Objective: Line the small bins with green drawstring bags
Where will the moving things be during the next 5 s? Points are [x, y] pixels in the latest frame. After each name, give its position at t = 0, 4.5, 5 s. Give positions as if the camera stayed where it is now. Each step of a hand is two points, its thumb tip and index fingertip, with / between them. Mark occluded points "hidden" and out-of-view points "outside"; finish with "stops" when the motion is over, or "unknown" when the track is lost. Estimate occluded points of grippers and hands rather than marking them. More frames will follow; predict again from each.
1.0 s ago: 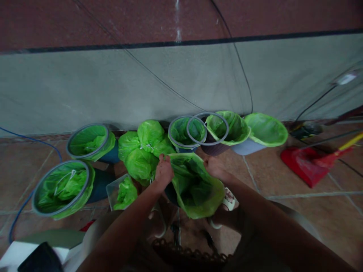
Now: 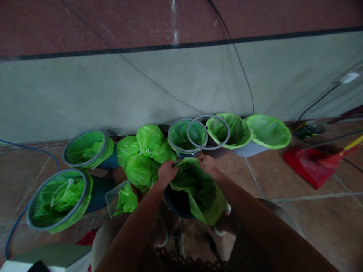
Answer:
green drawstring bag: [199, 189] [185, 187] [187, 189]
left hand: [176, 167]/[174, 166] [206, 193]/[206, 197] [210, 204]/[204, 196]
right hand: [199, 161]/[197, 162] [211, 191]/[209, 187] [220, 175]/[214, 175]

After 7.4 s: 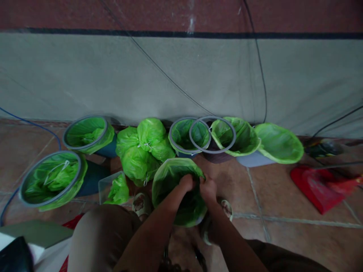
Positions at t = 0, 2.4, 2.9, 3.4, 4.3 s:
green drawstring bag: [179, 191] [185, 189] [186, 188] [183, 193] [184, 194]
left hand: [195, 183]/[196, 184] [170, 156]/[170, 160] [171, 166]/[172, 160] [164, 159]/[164, 163] [168, 171]/[168, 164]
right hand: [202, 178]/[201, 174] [198, 163]/[198, 159] unknown

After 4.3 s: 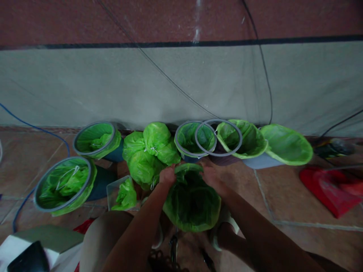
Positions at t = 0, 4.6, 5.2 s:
green drawstring bag: [192, 198] [186, 190] [190, 195]
left hand: [175, 175]/[175, 167] [166, 176]/[164, 178] [166, 181]/[165, 183]

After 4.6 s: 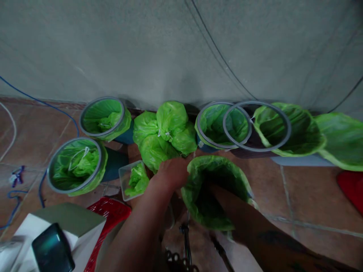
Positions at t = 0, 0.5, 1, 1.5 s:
green drawstring bag: [216, 192] [215, 194] [215, 197] [215, 200]
gray plastic bin ring: [257, 126] [257, 126] [255, 126] [221, 169]

